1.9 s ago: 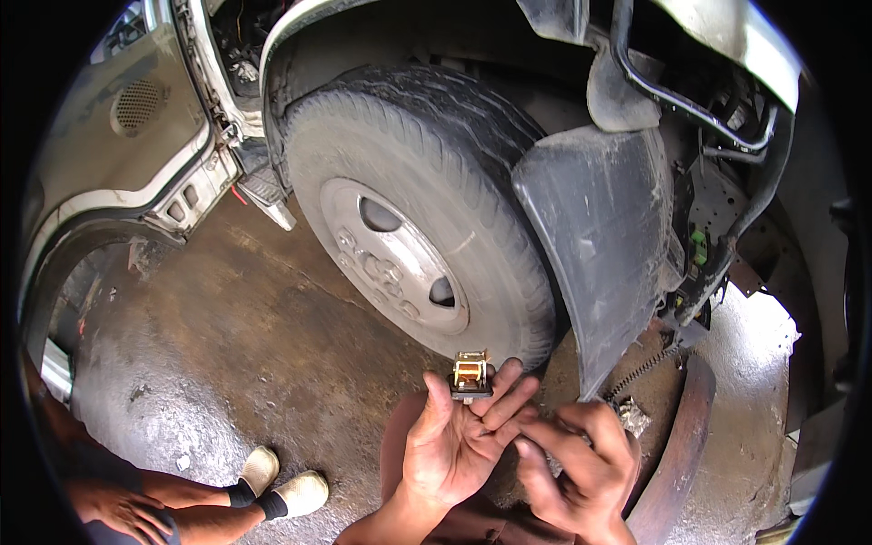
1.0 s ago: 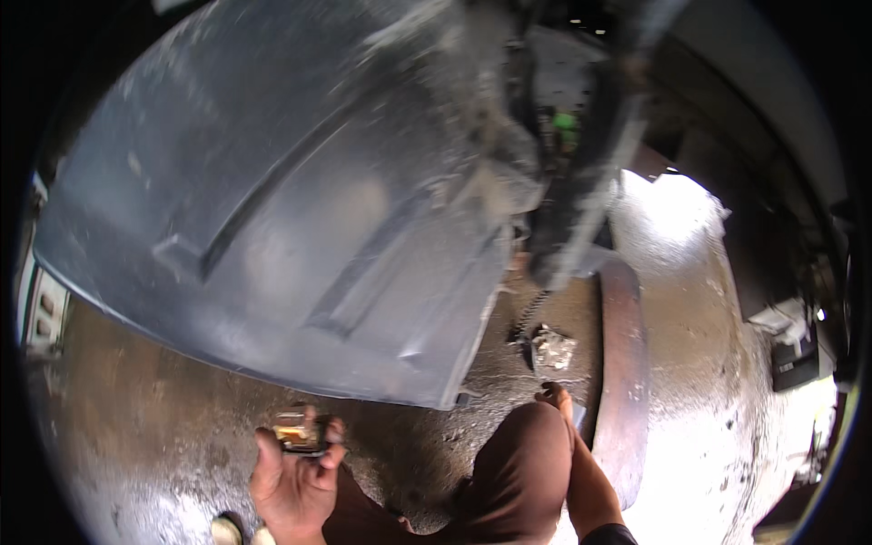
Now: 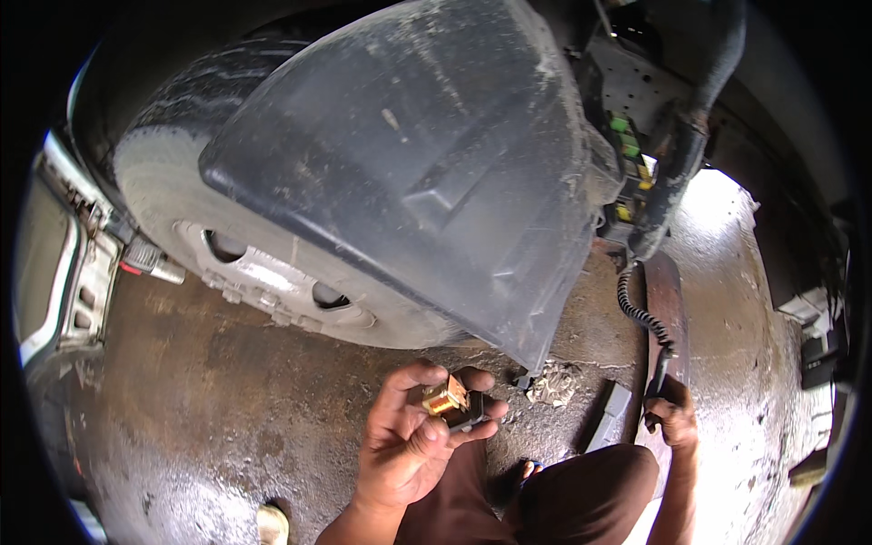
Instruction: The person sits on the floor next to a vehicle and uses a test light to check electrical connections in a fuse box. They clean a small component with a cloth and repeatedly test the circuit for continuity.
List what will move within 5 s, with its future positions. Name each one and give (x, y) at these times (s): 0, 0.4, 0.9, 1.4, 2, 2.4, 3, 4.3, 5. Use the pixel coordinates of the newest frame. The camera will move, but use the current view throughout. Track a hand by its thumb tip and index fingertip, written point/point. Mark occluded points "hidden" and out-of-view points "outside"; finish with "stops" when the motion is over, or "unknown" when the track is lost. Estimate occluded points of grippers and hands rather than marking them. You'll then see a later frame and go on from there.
small uncovered relay with copper coil: (454, 402) (511, 421) (551, 429) (589, 445) (572, 442) (581, 451) (580, 451) (588, 437) (586, 428)
black test light with coiled cord: (657, 388) (683, 461) (703, 442) (738, 473) (715, 475) (726, 485) (725, 497) (727, 477) (703, 472)
left hand: (429, 424)/(433, 346) (511, 455)/(519, 383) (574, 459)/(557, 385) (616, 468)/(596, 404) (605, 461)/(579, 405) (610, 466)/(589, 411) (609, 460)/(590, 413) (616, 448)/(598, 399) (616, 441)/(590, 389)
right hand: (648, 404)/(646, 394) (622, 501)/(651, 458) (586, 484)/(635, 443) (606, 489)/(664, 459) (595, 482)/(650, 452) (613, 486)/(658, 451) (618, 483)/(658, 452) (631, 463)/(657, 440) (623, 456)/(646, 433)

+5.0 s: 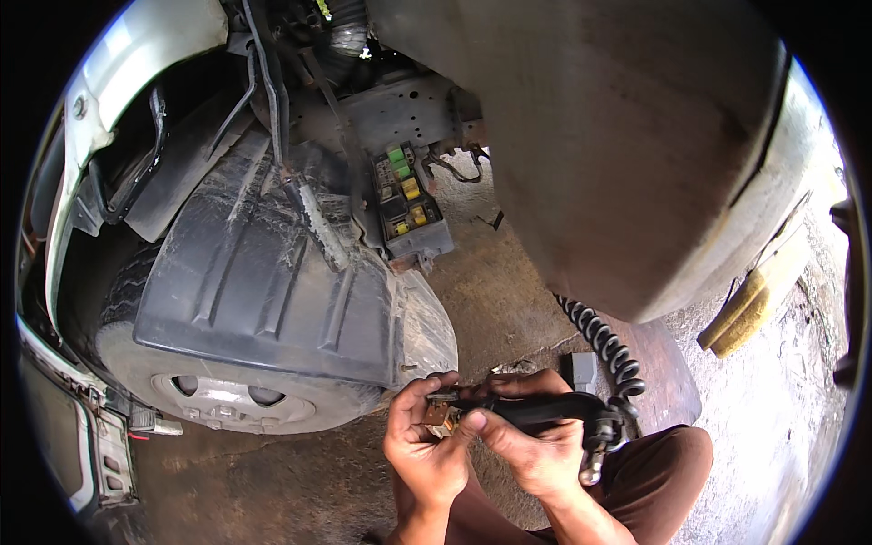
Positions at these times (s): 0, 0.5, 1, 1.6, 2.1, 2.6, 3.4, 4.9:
black test light with coiled cord: (538, 409) (527, 406) (534, 398) (547, 391) (550, 391) (540, 398) (535, 400) (529, 403)
right hand: (471, 424)/(497, 394) (468, 418)/(487, 395) (470, 406)/(492, 390) (482, 403)/(503, 391) (485, 405)/(508, 385) (472, 406)/(495, 390) stops

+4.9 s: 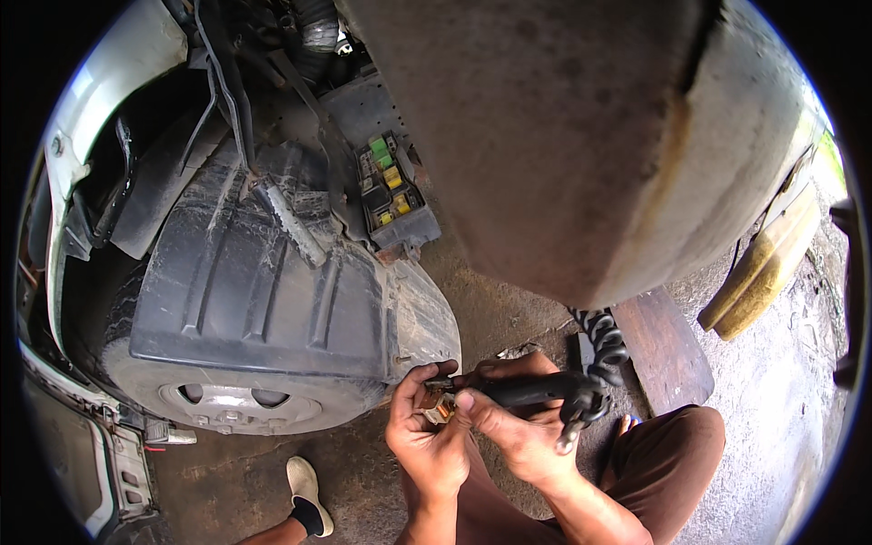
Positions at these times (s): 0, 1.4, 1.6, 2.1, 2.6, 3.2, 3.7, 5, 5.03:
small uncovered relay with copper coil: (436, 402) (448, 408) (461, 402) (456, 404) (452, 397) (444, 392) stops
black test light with coiled cord: (525, 391) (570, 368) (580, 370) (547, 393) (552, 393) (523, 417) (520, 425) stops
left hand: (471, 397)/(428, 366) (489, 403)/(441, 376) (476, 395)/(452, 375) (465, 402)/(451, 371) (471, 406)/(440, 370) (464, 411)/(432, 371) (456, 415)/(435, 374) (464, 407)/(433, 372) (464, 407)/(433, 372)
right hand: (462, 404)/(483, 380) (501, 388)/(522, 361) (522, 387)/(538, 355) (480, 411)/(505, 376) (482, 412)/(507, 379) (459, 434)/(487, 399) (454, 435)/(478, 403) (457, 435)/(471, 406) (456, 434)/(471, 406)

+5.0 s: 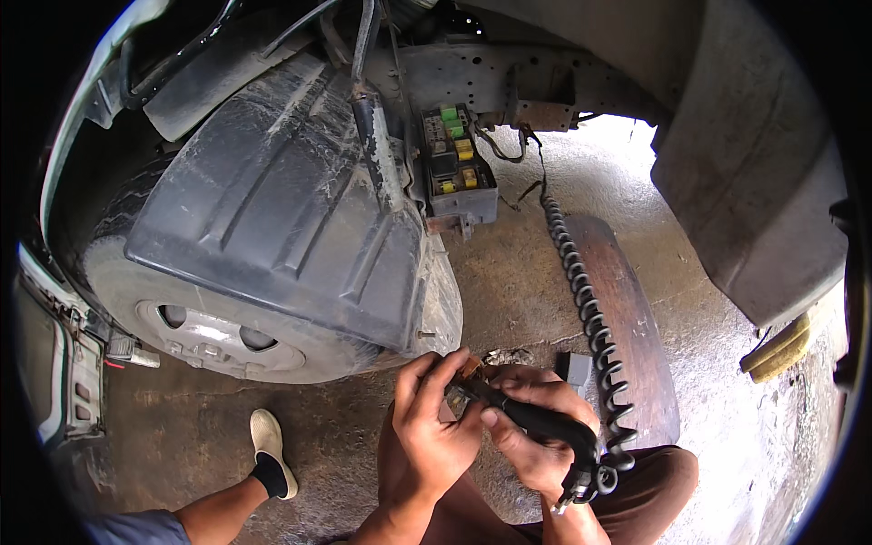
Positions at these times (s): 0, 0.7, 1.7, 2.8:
left hand: (477, 393)/(463, 351) (482, 386)/(461, 345) (461, 388)/(447, 344) (465, 394)/(451, 344)
right hand: (475, 419)/(500, 395) (487, 408)/(512, 379) (463, 417)/(492, 392) (470, 412)/(492, 385)

